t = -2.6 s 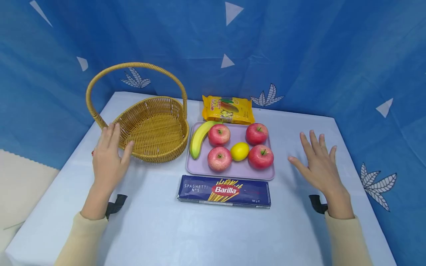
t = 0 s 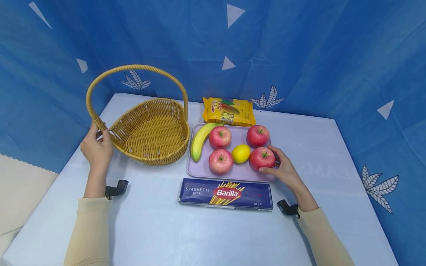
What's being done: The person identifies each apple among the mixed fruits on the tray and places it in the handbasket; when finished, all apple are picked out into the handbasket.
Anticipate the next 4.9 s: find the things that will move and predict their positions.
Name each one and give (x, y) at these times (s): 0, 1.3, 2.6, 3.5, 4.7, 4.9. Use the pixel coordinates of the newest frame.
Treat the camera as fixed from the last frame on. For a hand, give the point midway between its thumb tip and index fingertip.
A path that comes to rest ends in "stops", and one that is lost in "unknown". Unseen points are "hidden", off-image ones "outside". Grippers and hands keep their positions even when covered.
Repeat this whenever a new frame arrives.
red apple: (262, 160) (268, 155) (195, 125) (152, 120) (147, 126) (148, 128)
right hand: (265, 158) (270, 153) (193, 122) (150, 118) (145, 127) (146, 129)

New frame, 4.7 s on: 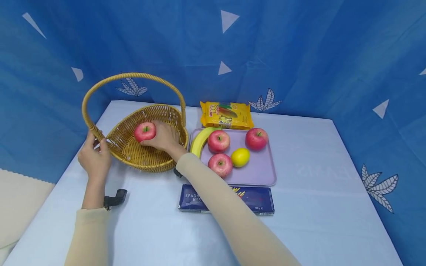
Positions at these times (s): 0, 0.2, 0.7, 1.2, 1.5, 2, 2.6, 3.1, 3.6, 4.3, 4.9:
right hand: (143, 134) (144, 136) (144, 134) (142, 136) (147, 125) (173, 124) (256, 119) (275, 124) (269, 130) (266, 134) (263, 135)

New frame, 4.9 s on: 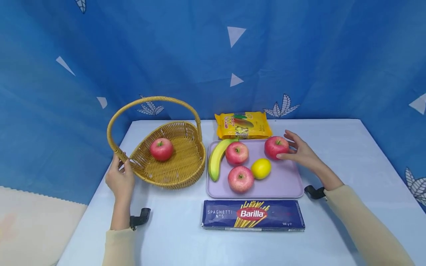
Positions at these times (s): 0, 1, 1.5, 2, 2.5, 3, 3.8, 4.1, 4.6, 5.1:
red apple: (277, 148) (277, 147) (280, 139) (266, 132) (219, 139) (180, 148) (158, 161) (158, 164) (158, 167) (156, 168)
right hand: (283, 143) (279, 146) (284, 137) (269, 128) (220, 135) (179, 145) (155, 160) (154, 163) stops

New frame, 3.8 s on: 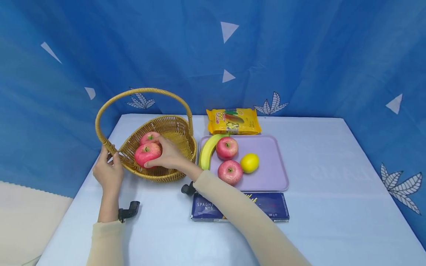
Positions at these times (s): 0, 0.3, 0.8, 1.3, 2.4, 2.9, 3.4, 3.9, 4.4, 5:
right hand: (145, 154) (144, 156) (146, 159) (146, 158) (146, 150) (174, 154) (232, 152) (241, 155) (239, 160) (234, 165)

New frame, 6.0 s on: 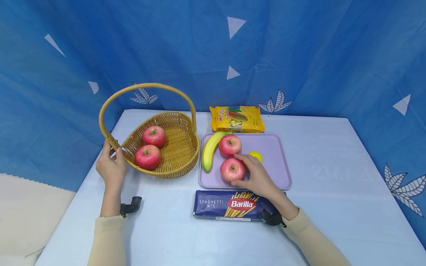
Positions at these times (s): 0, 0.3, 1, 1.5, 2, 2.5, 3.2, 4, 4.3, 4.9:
pinkish-red apple: (233, 171) (233, 171) (234, 172) (234, 166) (225, 157) (184, 145) (168, 134) (171, 131) stops
right hand: (232, 170) (233, 173) (234, 172) (235, 166) (226, 156) (183, 143) (166, 132) (169, 129) stops

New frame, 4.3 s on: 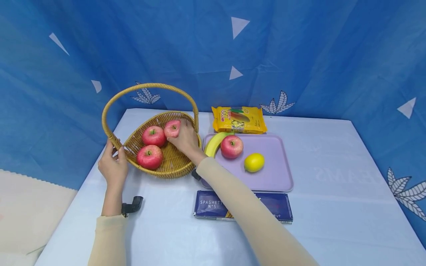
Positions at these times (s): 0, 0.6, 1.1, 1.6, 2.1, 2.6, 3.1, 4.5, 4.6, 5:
pinkish-red apple: (232, 147) (232, 147) (232, 147) (232, 147) (232, 147) (232, 147) (232, 147) (231, 147) (231, 144) (233, 138)
right hand: (172, 129) (175, 129) (173, 127) (169, 139) (209, 133) (233, 127) (233, 134) (231, 143) (231, 141) (234, 134)

